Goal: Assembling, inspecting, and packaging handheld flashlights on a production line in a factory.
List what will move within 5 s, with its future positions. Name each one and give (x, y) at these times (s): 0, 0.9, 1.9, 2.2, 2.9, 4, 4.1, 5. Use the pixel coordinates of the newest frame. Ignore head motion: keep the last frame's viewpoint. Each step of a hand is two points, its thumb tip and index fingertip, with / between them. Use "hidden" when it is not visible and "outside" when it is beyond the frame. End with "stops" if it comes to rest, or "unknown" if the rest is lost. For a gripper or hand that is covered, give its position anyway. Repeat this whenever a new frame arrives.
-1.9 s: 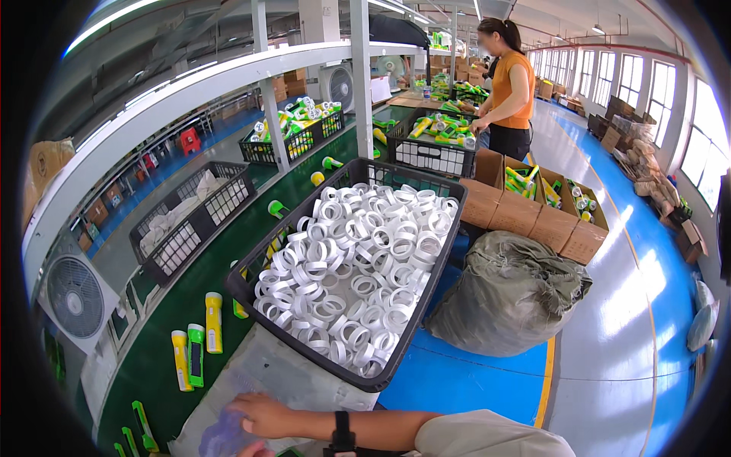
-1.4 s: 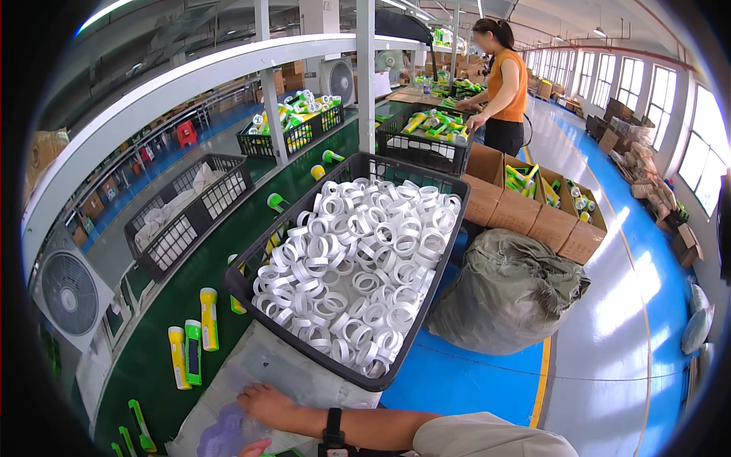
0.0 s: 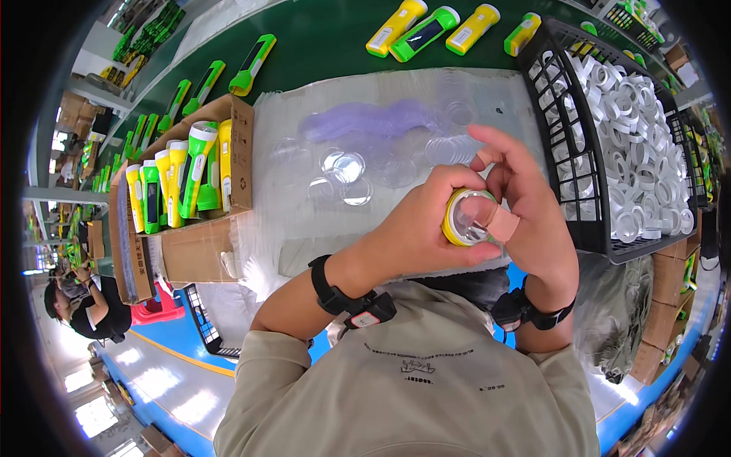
yellow and green flashlight: (466, 219) (432, 208) (462, 196) (473, 200) (481, 182) (477, 219) (452, 278) (462, 273)
white plastic ring: hidden hidden (528, 161) (480, 200) (499, 172) (524, 195) (526, 198) (536, 230)
clear round lens: (473, 216) (425, 207) (474, 192) (499, 195) (505, 169) (542, 189) hidden hidden
left hand: (488, 254)/(477, 176) (439, 234)/(423, 177) (483, 226)/(474, 169) (491, 232)/(489, 177) (498, 216)/(494, 162) (496, 237)/(499, 205) (512, 283)/(532, 253) (513, 292)/(526, 265)
right hand: (467, 213)/(473, 139) (637, 157)/(652, 154) (514, 185)/(528, 141) (465, 229)/(478, 167) (490, 220)/(499, 173) (574, 156)/(493, 82) (511, 352)/(455, 302) (526, 320)/(439, 193)

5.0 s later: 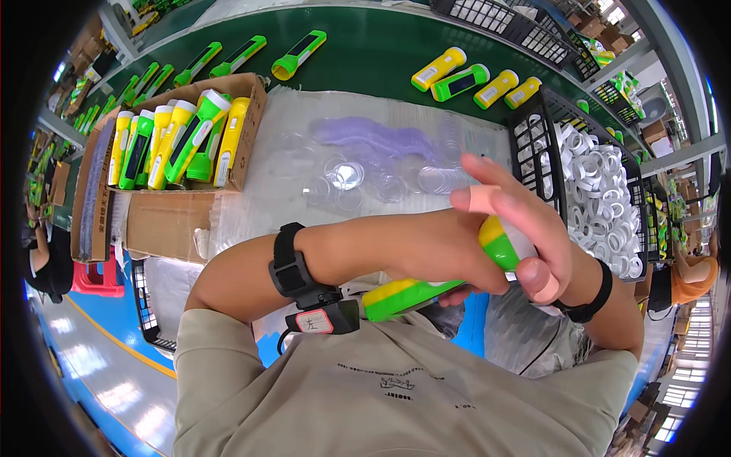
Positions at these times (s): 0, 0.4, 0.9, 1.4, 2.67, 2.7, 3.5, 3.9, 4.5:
yellow and green flashlight: (451, 274) (453, 243) (471, 198) (429, 238) (409, 57) stops
yellow and green flashlight: (298, 54) (298, 54) (298, 54) (298, 54) (366, 57) (393, 69) (401, 247) (415, 224) hidden
white plastic ring: (521, 239) (505, 194) (532, 201) (442, 224) (429, 44) stops
left hand: (497, 290)/(503, 273) (510, 245)/(500, 246) (462, 221)/(474, 183) (446, 275)/(450, 263) (368, 72)/(360, 46) (395, 85)/(389, 53) (411, 257)/(425, 214) (435, 251)/(443, 231) (428, 230)/(444, 209)
right hand: (528, 289)/(485, 184) (552, 142)/(496, 101) (607, 242)/(558, 75) (516, 258)/(491, 194) (471, 175)/(481, 120) (474, 176)/(487, 119) (374, 268)/(388, 217) (381, 262)/(391, 219) (449, 192)/(434, 168)

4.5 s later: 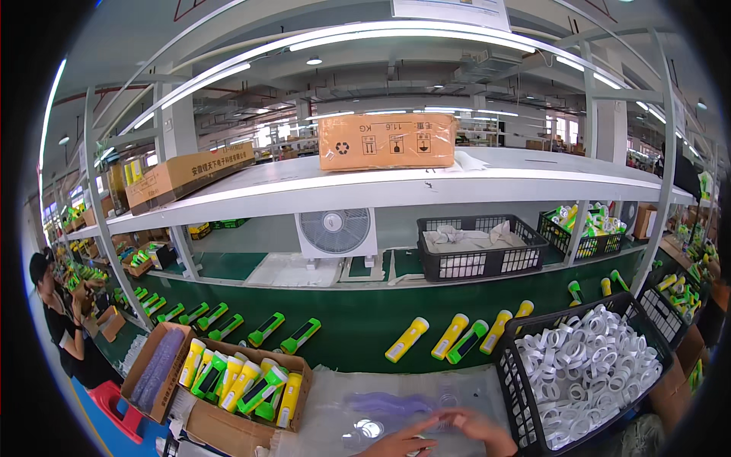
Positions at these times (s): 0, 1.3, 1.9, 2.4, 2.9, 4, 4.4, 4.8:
white plastic ring: hidden hidden hidden hidden hidden hidden (523, 401) (470, 443)
clear round lens: hidden (430, 443) (431, 445) (434, 446) (439, 451) (414, 440) (422, 443) (429, 434)
left hand: (426, 453)/(436, 439) outside/(434, 428) outside/(434, 431) outside/(437, 430) outside/(443, 435) (421, 455)/(412, 426) outside/(422, 426) outside/(432, 418)
right hand: (445, 427)/(436, 413) (429, 440)/(428, 414) outside/(431, 436) (447, 447)/(454, 411) (433, 452)/(436, 412) (593, 390)/(598, 383) (537, 395)/(538, 393) (472, 438)/(484, 423)

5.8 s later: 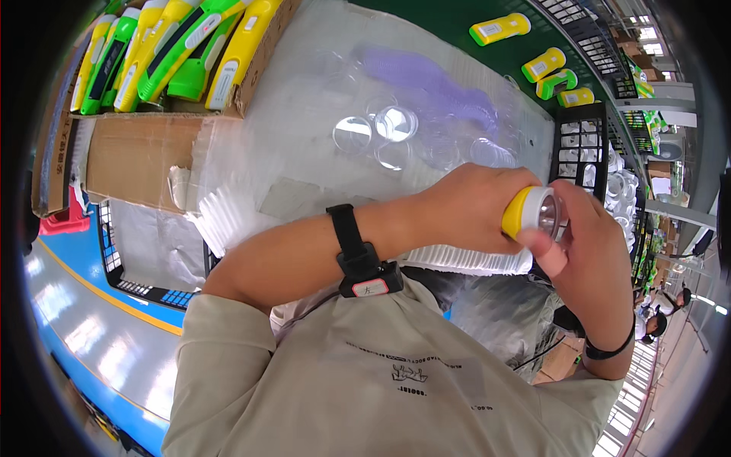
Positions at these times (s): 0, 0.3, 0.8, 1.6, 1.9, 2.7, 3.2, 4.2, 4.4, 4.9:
yellow and green flashlight: (521, 215) (526, 212) (532, 210) (507, 275) (499, 213) (518, 270) (499, 222) (208, 64) (202, 63) (218, 37)
white plastic ring: (541, 216) (547, 212) (554, 210) (553, 220) (553, 223) (565, 209) (547, 194) (238, 20) (221, 41) (240, 16)
clear round lens: (549, 216) (555, 211) (561, 211) hidden hidden hidden hidden hidden (215, 38) hidden
left hand: (517, 246)/(533, 195) (522, 241)/(536, 191) (524, 247)/(536, 191) (541, 312)/(566, 281) (514, 230)/(530, 195) (580, 279)/(567, 271) (541, 261)/(531, 226) (212, 86)/(186, 71) (211, 90)/(178, 51) (211, 73)/(196, 38)
right hand: (526, 252)/(543, 191) (522, 258)/(549, 183) (516, 240)/(548, 179) (564, 321)/(587, 230) (613, 189)/(569, 135) (653, 264)/(599, 145) (612, 246)/(607, 123) (470, 286)/(466, 282) (433, 309)/(428, 310) (413, 313)/(428, 301)

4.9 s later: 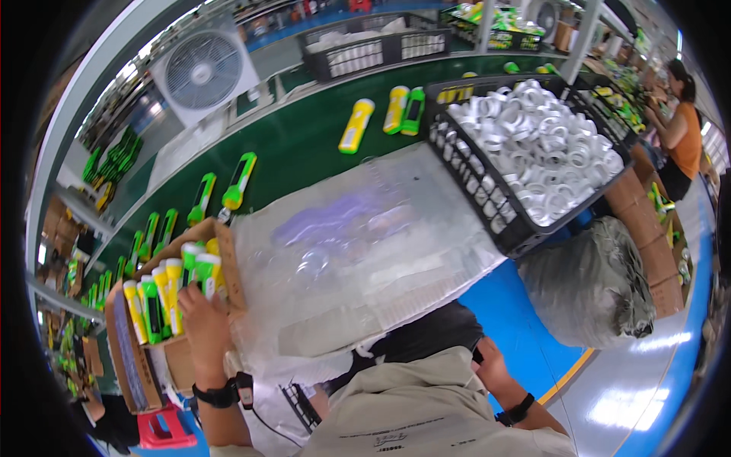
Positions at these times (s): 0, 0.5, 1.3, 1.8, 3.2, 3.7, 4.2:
small black device: hidden hidden (499, 358) (504, 349) (474, 350) hidden hidden
left hand: (215, 298)/(194, 285) (224, 303)/(197, 285) (194, 293)/(178, 268) (200, 296)/(183, 275) (463, 360)/(448, 356) (484, 377)/(475, 376) (469, 339)/(467, 316)
right hand: (467, 361)/(473, 343) (472, 333)/(474, 326) (505, 349)/(486, 371) (517, 350)/(491, 362) (474, 350)/(484, 340) (467, 361)/(461, 352) (474, 293)/(468, 281)

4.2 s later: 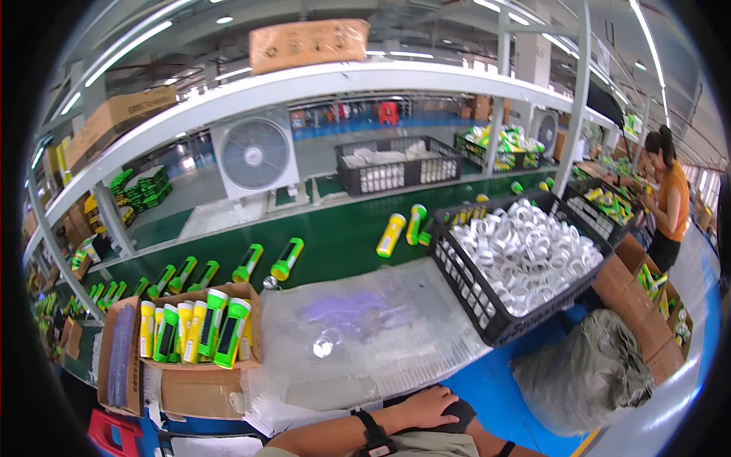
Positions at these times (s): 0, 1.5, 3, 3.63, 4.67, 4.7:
white paper tissue: hidden hidden (370, 64) (434, 17) (451, 346) (449, 347)
left hand: (455, 417)/(454, 399) (447, 415)/(460, 410) (366, 360)/(377, 349) (322, 249)/(328, 215) (448, 364)/(442, 357) (449, 364)/(441, 362)
right hand: (462, 381)/(457, 372) (474, 431)/(468, 424) (384, 68)/(378, 64) (482, 12)/(472, 9) (457, 341)/(444, 331) (453, 342)/(441, 330)

